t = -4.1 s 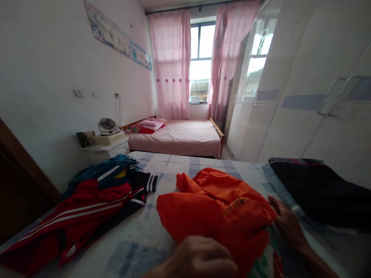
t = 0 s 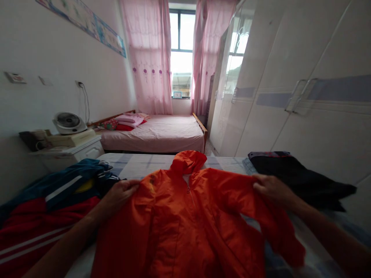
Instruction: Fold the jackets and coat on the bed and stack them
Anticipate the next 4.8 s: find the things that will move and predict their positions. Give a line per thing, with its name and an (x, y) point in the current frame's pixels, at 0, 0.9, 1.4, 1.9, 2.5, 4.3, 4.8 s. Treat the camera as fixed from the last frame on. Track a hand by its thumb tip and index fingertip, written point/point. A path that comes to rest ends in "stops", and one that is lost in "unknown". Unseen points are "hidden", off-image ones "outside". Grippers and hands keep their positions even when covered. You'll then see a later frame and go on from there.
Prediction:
orange hooded jacket: (194, 224) (185, 217) (184, 199) (191, 235) (182, 227) (189, 207) (191, 206)
left hand: (142, 186)/(146, 188) (112, 276)/(127, 236) (123, 221)/(128, 205) (105, 260)/(105, 240) (103, 183)/(108, 176) (163, 168)/(163, 168) (155, 203)/(155, 188)
right hand: (253, 183)/(253, 185) (249, 236)/(238, 216) (258, 193)/(254, 187) (290, 272)/(280, 261) (209, 232)/(200, 228) unknown

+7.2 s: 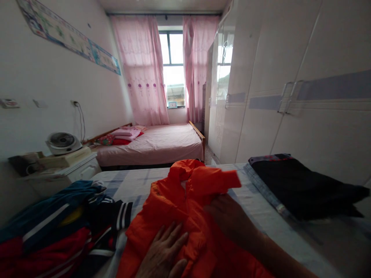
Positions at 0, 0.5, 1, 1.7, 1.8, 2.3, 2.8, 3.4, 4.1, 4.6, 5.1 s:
orange hooded jacket: (194, 228) (192, 238) (193, 244) (189, 219) (189, 216) (185, 210) (182, 224) (182, 228) (189, 229) (185, 237) (191, 277)
left hand: (184, 261)/(190, 236) (162, 241)/(170, 223) (151, 249)/(165, 243) (181, 213)/(185, 211) (182, 214)/(187, 205) (186, 217)/(187, 204) (184, 217)/(189, 203) (166, 206)/(170, 205) (160, 199)/(168, 200) outside/(199, 273) outside
right hand: (211, 213)/(205, 211) (224, 224)/(217, 221) (231, 221)/(225, 223) (201, 180)/(197, 180) (200, 167)/(198, 162) (192, 154)/(191, 153) (196, 206)/(192, 184) (192, 212)/(185, 214) (208, 188)/(201, 189) (184, 187)/(187, 184) (202, 226)/(198, 230)

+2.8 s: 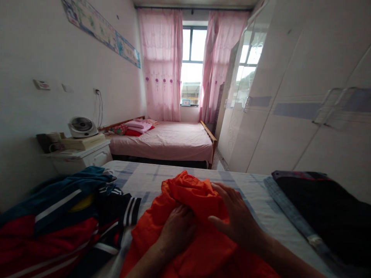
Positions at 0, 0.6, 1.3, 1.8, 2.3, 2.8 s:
orange hooded jacket: (194, 236) (194, 240) (200, 242) (195, 250) outside outside
left hand: (195, 227)/(202, 211) (176, 210)/(181, 209) (171, 201)/(180, 204) outside outside unknown
right hand: (213, 219)/(211, 192) (207, 224)/(198, 225) (224, 198)/(216, 198) (196, 191)/(199, 188) (229, 253)/(221, 255) outside

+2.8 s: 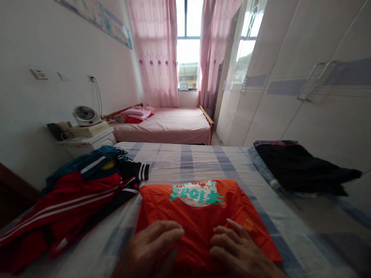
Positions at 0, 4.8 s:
orange hooded jacket: (200, 224) (295, 161)
teal varsity jacket with grey hood: (87, 164) (199, 181)
left hand: (174, 251)/(187, 240) (192, 189)/(194, 187)
right hand: (222, 252)/(214, 250) (236, 185)/(234, 185)

